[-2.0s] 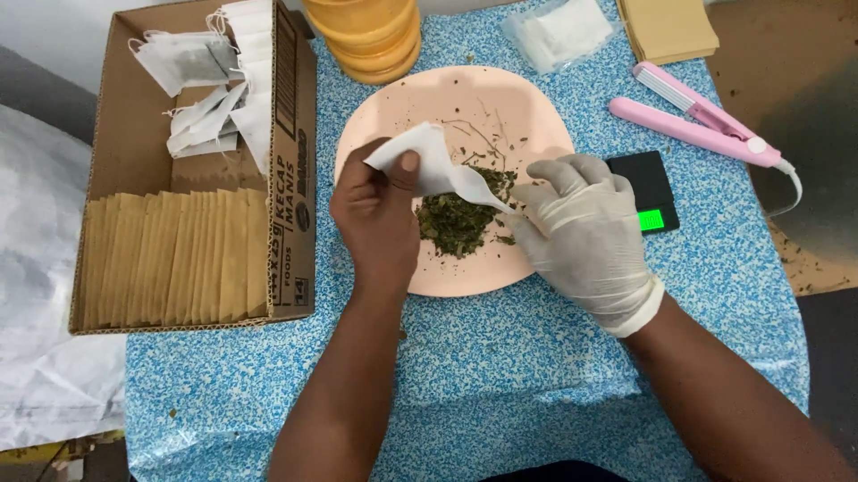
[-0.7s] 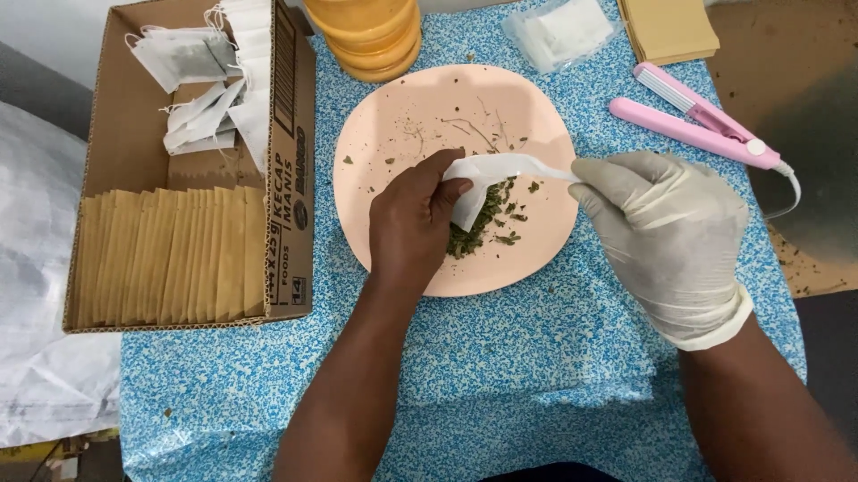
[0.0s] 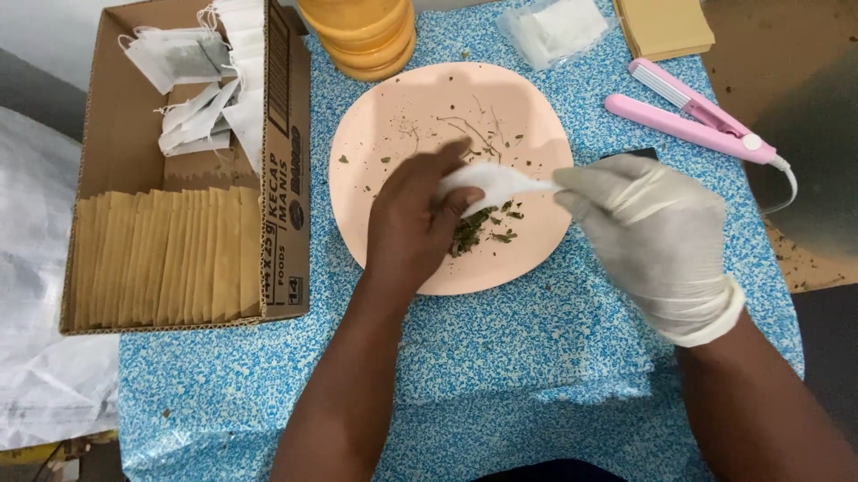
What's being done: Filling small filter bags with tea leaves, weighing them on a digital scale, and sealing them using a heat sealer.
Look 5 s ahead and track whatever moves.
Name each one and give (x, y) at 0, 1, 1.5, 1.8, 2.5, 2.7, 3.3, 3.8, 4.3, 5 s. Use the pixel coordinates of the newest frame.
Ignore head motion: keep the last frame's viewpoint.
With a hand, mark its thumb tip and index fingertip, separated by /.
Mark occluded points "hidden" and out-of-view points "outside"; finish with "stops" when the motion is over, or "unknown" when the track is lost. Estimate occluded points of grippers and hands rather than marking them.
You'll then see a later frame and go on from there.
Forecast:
white filter bag: (475, 186) (496, 176) (497, 179) (498, 178) (496, 177) (497, 178) (485, 173) (462, 161) (421, 139) (495, 177)
white plastic spoon: (534, 185) (533, 180) (531, 185) (534, 184) (533, 184) (533, 188) (547, 179) (566, 167) (504, 206) (504, 219)
left hand: (475, 189)/(465, 143) (465, 190)/(444, 156) (468, 192)/(452, 150) (469, 192)/(451, 149) (469, 192)/(447, 144) (469, 194)/(450, 147) (461, 185)/(458, 157) (440, 172)/(428, 140) (401, 154)/(387, 143) (491, 195)/(484, 178)
right hand: (554, 193)/(553, 174) (567, 191)/(566, 172) (558, 200)/(558, 181) (563, 194)/(565, 175) (563, 194)/(561, 178) (557, 202)/(558, 184) (570, 194)/(567, 175) (584, 180)/(579, 161) (517, 205)/(524, 198) (528, 195)/(532, 193)

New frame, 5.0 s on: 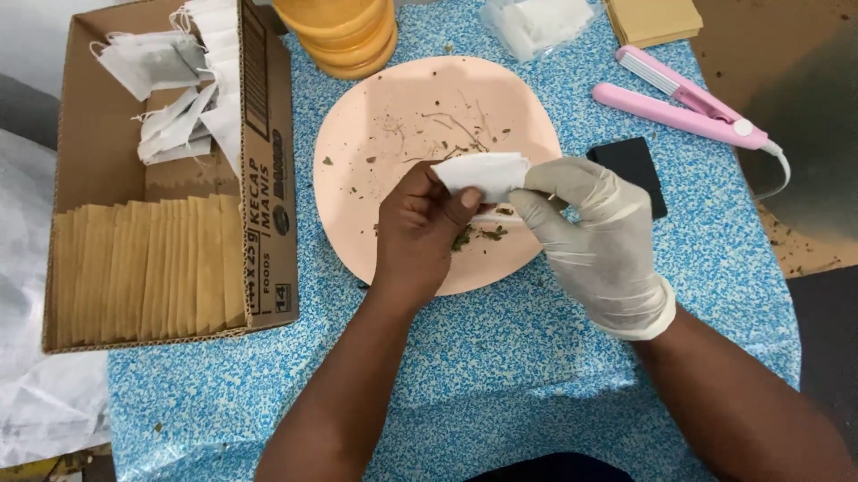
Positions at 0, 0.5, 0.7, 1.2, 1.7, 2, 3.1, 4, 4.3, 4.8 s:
white filter bag: (481, 175) (481, 177) (480, 175) (424, 145) (421, 148) (421, 152) (417, 152) (420, 153) (420, 153) (460, 174)
left hand: (477, 194)/(471, 176) (454, 181)/(458, 201) (461, 186)/(465, 197) (411, 162)/(413, 175) (419, 160)/(418, 159) (418, 162)/(417, 156) (415, 161)/(414, 151) (419, 162)/(419, 156) (419, 163)/(415, 155) (460, 184)/(459, 177)
right hand: (516, 192)/(519, 190) (516, 199)/(513, 193) (522, 192)/(522, 188) (649, 135)/(609, 89) (646, 164)/(626, 134) (642, 165)/(619, 135) (679, 160)/(650, 107) (663, 200)/(655, 137) (661, 202)/(651, 139) (574, 196)/(571, 141)

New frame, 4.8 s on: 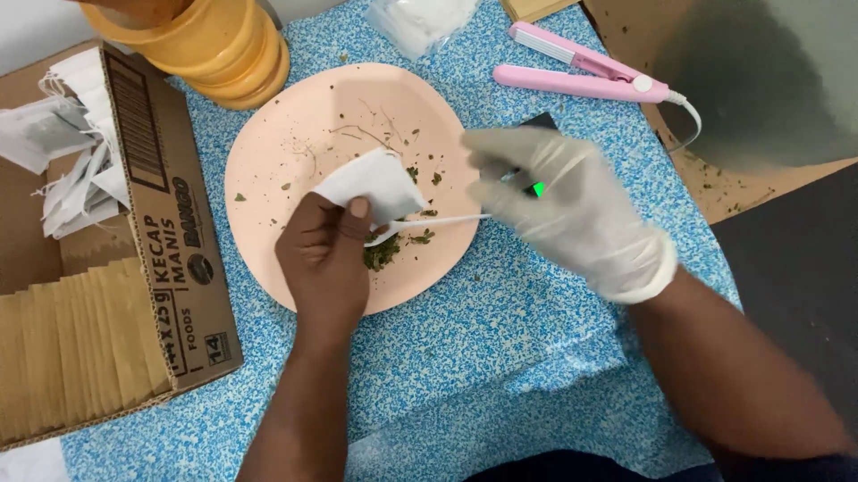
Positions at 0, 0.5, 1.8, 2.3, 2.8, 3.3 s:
white filter bag: (371, 186) (413, 198) (537, 133) stops
left hand: (359, 202)/(362, 192) (399, 218)/(400, 194) (372, 205)/(367, 185) stops
right hand: (472, 193)/(460, 136) (446, 211)/(434, 197) (568, 125)/(567, 97) (586, 80)/(589, 75) stops

